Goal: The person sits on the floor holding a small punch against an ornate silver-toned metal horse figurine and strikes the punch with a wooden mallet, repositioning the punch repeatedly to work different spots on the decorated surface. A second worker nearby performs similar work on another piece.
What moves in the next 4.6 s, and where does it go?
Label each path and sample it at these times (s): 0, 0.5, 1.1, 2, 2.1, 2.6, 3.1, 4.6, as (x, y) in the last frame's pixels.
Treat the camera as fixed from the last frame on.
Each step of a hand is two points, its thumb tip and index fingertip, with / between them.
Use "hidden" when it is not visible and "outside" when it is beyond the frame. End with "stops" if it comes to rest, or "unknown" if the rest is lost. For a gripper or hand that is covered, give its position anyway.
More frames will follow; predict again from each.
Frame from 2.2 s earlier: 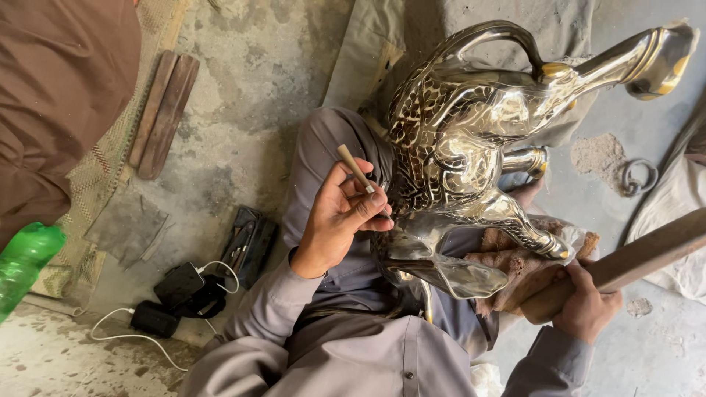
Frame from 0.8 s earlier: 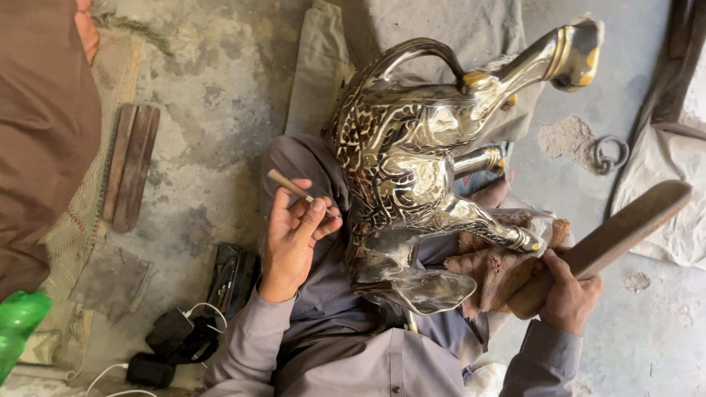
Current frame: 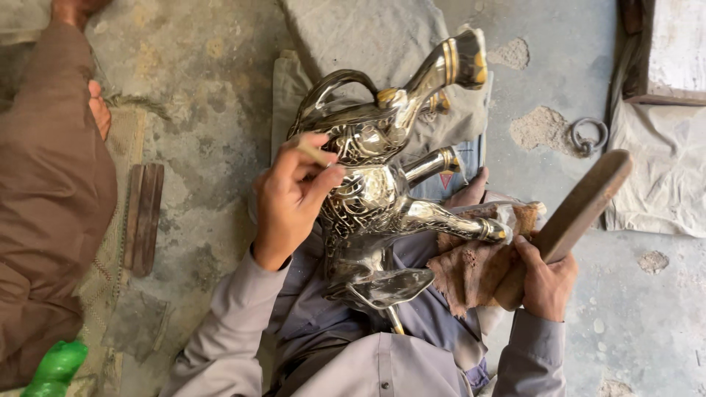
small metal punch: (320, 157) (403, 129) (406, 130) (417, 145) (420, 146) (428, 153) (433, 155) (441, 157)
wooden mallet stick: (566, 225) (551, 200) (534, 160) (512, 176) (505, 181) (526, 189) (500, 206) (508, 196)
left hand: (339, 172)/(326, 150) (391, 146)/(412, 114) (394, 147)/(408, 116) (401, 157)/(426, 132) (404, 157)/(427, 134) (413, 163)/(433, 142) (415, 169)/(438, 145) (424, 166)/(450, 147)
right hand: (522, 240)/(531, 236) (519, 231)/(553, 219) (506, 204)/(533, 163) (493, 211)/(529, 183) (493, 213)/(525, 184) (491, 221)/(526, 192) (500, 229)/(523, 202) (493, 225)/(527, 201)

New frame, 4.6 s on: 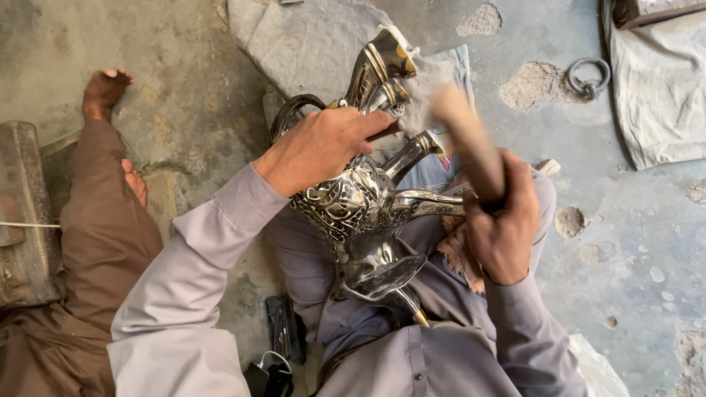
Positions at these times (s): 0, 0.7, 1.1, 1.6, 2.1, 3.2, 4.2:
small metal punch: (385, 130) (347, 122) (352, 121) (355, 119) (360, 120) (367, 120) (379, 114)
wooden mallet stick: (474, 152) (514, 124) (512, 53) (493, 49) (491, 56) (487, 107) (523, 58)
left hand: (371, 145)/(389, 116) (357, 137)/(348, 106) (358, 137)/(348, 107) (358, 137)/(352, 109) (364, 136)/(358, 109) (360, 133)/(368, 105) (361, 132)/(376, 105)
right hand: (467, 190)/(496, 152) (497, 174)/(517, 147) (483, 122)/(506, 78) (485, 115)/(492, 66) (482, 111)/(488, 76) (501, 119)/(505, 89) (497, 124)/(506, 90)

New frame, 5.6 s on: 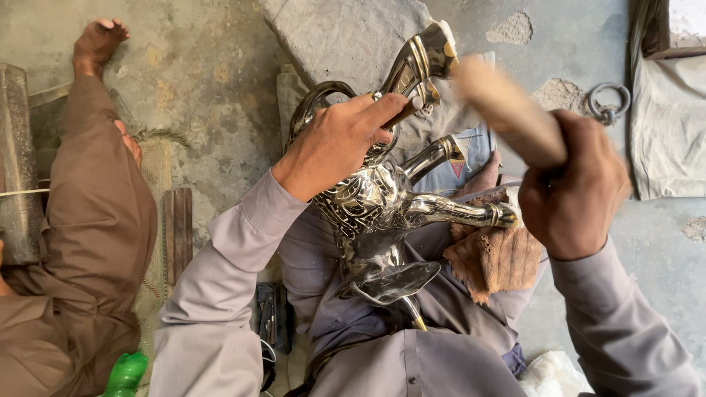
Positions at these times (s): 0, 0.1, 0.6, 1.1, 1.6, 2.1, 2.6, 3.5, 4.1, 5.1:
small metal punch: (402, 112) (401, 113) (409, 113) (381, 96) (387, 101) (389, 102) (397, 98) (401, 94) (401, 95) (408, 97)
wooden mallet stick: (521, 121) (521, 127) (518, 119) (511, 136) (530, 77) (521, 64) (516, 82) (528, 70) (559, 56) (510, 126)
left hand: (380, 128)/(403, 99) (383, 129)/(404, 98) (376, 126)/(407, 102) (387, 121)/(380, 80) (387, 126)/(386, 91) (388, 123)/(393, 85) (385, 119)/(396, 87) (377, 113)/(399, 82) (379, 113)/(399, 82) (380, 114)/(397, 89)
right hand: (543, 162)/(553, 119) (535, 164)/(557, 119) (539, 165)/(546, 127) (518, 139)/(516, 119) (546, 92)/(544, 56) (532, 105)/(543, 72) (530, 108)/(534, 72) (523, 114)/(538, 78) (518, 115)/(540, 75) (515, 157)/(530, 116)

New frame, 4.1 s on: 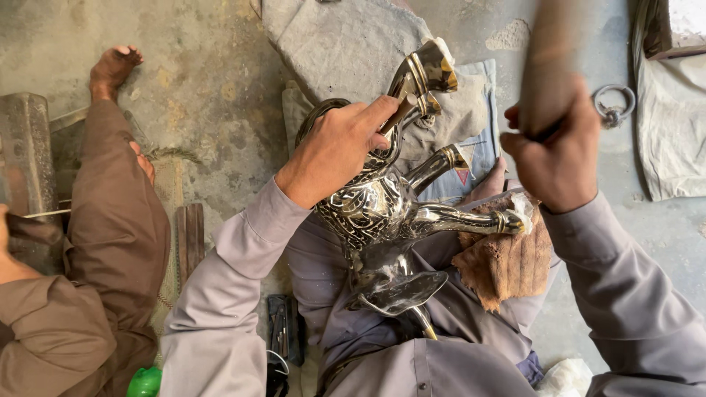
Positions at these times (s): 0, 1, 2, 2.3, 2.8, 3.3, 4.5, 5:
small metal punch: (398, 114) (405, 115) (407, 116) (407, 119) (376, 90) (381, 89) (393, 94) (392, 95)
wooden mallet stick: (549, 72) (505, 139) (562, 97) (497, 147) (498, 123) (499, 43) (455, 71) (463, 77)
left hand: (378, 132)/(395, 102) (379, 132)/(395, 109) (378, 132)/(405, 106) (375, 133)/(407, 106) (377, 119)/(375, 87) (381, 119)/(378, 87) (382, 116)/(388, 88) (384, 122)/(387, 93)
right hand: (513, 128)/(532, 90) (512, 169)/(524, 130) (517, 166)/(536, 128) (520, 183)/(526, 141) (497, 199)/(528, 126) (485, 110)/(506, 74) (487, 111)/(494, 75) (499, 121)/(499, 97)

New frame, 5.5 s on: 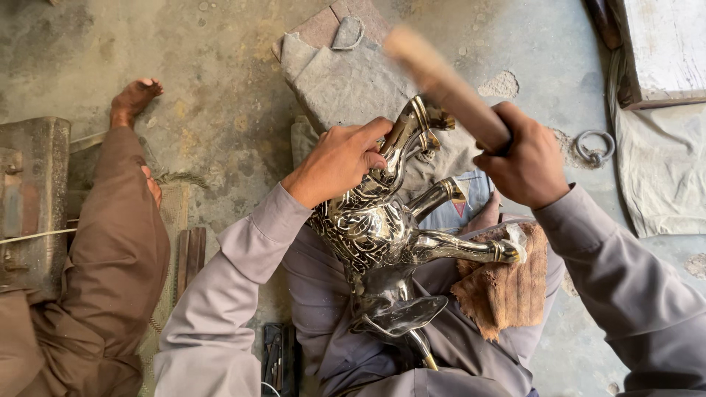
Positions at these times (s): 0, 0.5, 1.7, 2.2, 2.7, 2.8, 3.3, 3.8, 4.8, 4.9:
small metal punch: (389, 133) (387, 145) (387, 133) (386, 136) (384, 142) (385, 139) (384, 140) (387, 144) stops
wooden mallet stick: (463, 101) (485, 87) (453, 89) (448, 112) (446, 134) (471, 97) (453, 124) (451, 139) (465, 125) (486, 110)
left hand: (385, 156)/(386, 132) (383, 160)/(393, 132) (383, 160)/(383, 134) (379, 160)/(382, 134) (371, 160)/(381, 136) (372, 161)/(382, 137) (373, 161)/(377, 140) (375, 166)/(379, 144) stops
right hand: (480, 154)/(483, 124) (480, 160)/(487, 137) (479, 159)/(480, 122) (476, 163)/(481, 130) (481, 164)/(479, 130) (476, 161)/(480, 121) (477, 173)/(475, 140) (484, 176)/(482, 147) (485, 173)/(486, 143) (477, 175)/(482, 143)

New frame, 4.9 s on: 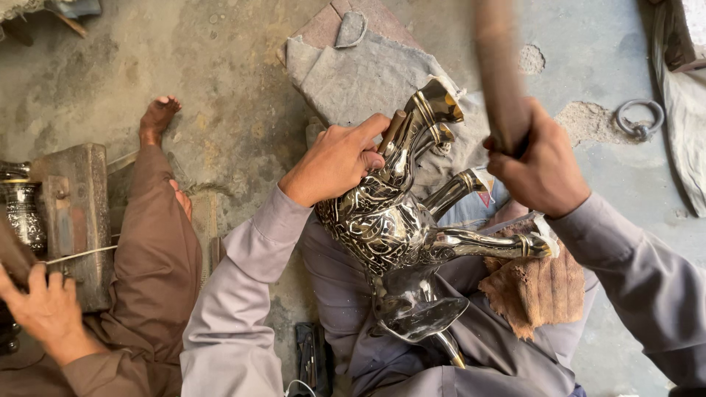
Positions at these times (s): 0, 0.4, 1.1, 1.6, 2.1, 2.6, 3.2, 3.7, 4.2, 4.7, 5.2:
small metal punch: (392, 131) (390, 133) (390, 133) (394, 126) (391, 123) (394, 115) (397, 118) (395, 115) (276, 220) (296, 253) (299, 263)
wooden mallet stick: (502, 77) (494, 79) (462, 99) (502, 66) (481, 87) (517, 66) (488, 109) (543, 47) (638, 166) (628, 200) (644, 213)
left hand: (381, 155)/(384, 130) (380, 158)/(383, 132) (380, 156)/(385, 130) (385, 153)/(390, 121) (387, 152)/(392, 118) (388, 143)/(390, 111) (390, 144)/(397, 113) (386, 141)/(397, 108) (296, 219)/(281, 211) (314, 251)/(299, 242) (316, 261)/(302, 252)
right hand: (496, 152)/(500, 115) (496, 148)/(494, 118) (491, 147)/(492, 108) (488, 142)/(490, 101) (498, 143)/(498, 107) (492, 141)/(510, 107) (526, 144)/(533, 104) (520, 134)/(528, 107) (586, 210)/(604, 198) (580, 212)/(587, 207) (596, 218)/(604, 209)

